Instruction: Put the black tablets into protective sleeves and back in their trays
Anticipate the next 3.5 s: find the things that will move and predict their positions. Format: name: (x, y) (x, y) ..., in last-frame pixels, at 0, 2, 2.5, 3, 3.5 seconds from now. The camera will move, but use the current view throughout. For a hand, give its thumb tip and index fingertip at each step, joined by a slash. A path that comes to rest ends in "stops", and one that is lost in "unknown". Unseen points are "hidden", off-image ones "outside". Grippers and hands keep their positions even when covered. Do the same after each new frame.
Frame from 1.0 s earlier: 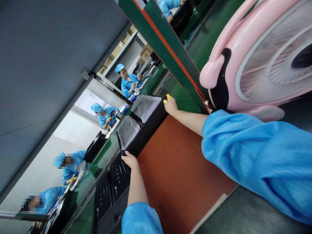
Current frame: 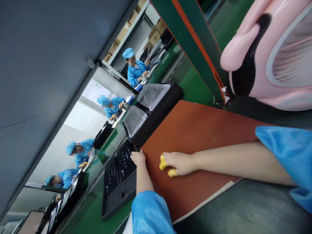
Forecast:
black foam tray: (121, 179) (226, 197) (209, 192) stops
left hand: (142, 151)/(137, 153) outside unknown
right hand: (162, 161)/(158, 159) outside outside outside outside

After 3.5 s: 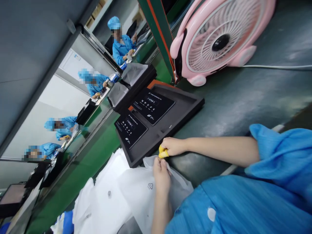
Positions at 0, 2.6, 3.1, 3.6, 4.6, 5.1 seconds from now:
black tablet: (154, 105) (155, 97) (197, 135) (175, 163) (154, 183) (143, 176)
translucent protective sleeve: (154, 194) (157, 178) (156, 198) (148, 200) (153, 180) (142, 174)
left hand: (162, 158)/(163, 164) (176, 153)/(178, 153) (152, 167)/(158, 169) (125, 180)/(130, 189) (149, 164)/(142, 154) (120, 172)/(123, 167)
right hand: (160, 156)/(164, 158) (138, 98)/(144, 83) (220, 120)/(222, 113) (184, 156)/(184, 152) (153, 164)/(159, 163) (140, 149)/(148, 148)

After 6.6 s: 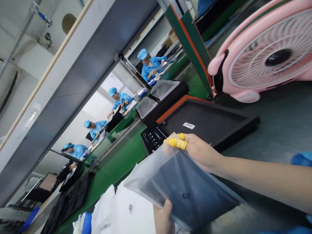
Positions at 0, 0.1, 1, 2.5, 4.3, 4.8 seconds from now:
black tablet: (189, 189) (192, 185) (198, 124) (183, 114) stops
black tablet: (155, 138) (155, 138) (155, 138) (168, 142) (185, 144) (193, 148)
translucent protective sleeve: (183, 185) (184, 181) (198, 124) (183, 114) stops
translucent protective sleeve: hidden hidden hidden (140, 193) hidden (171, 217)
left hand: (160, 194)/(155, 181) (163, 187)/(153, 176) (178, 123)/(172, 118) (147, 182)/(150, 185) unknown
right hand: (168, 142)/(169, 147) (175, 126)/(173, 128) (199, 192)/(191, 191) (148, 132)/(149, 129) (195, 128)/(200, 127) (211, 141)/(214, 137)

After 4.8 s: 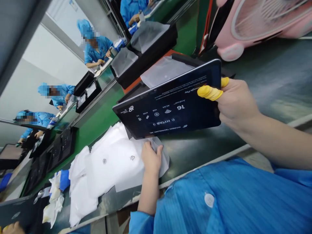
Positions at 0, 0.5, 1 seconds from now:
black tablet: (171, 104) (170, 123) (154, 135)
translucent protective sleeve: (139, 161) (139, 168) (126, 158)
left hand: (157, 146)/(152, 146) (133, 145)/(131, 148) (107, 138)/(108, 147)
right hand: (195, 92)/(197, 89) (184, 119)/(185, 113) (176, 134)/(181, 134)

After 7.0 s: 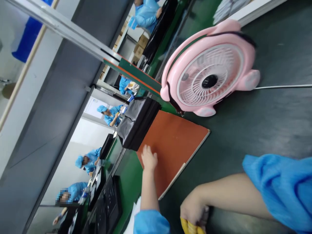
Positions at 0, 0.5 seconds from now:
left hand: (153, 155)/(148, 147) (174, 220)/(172, 205)

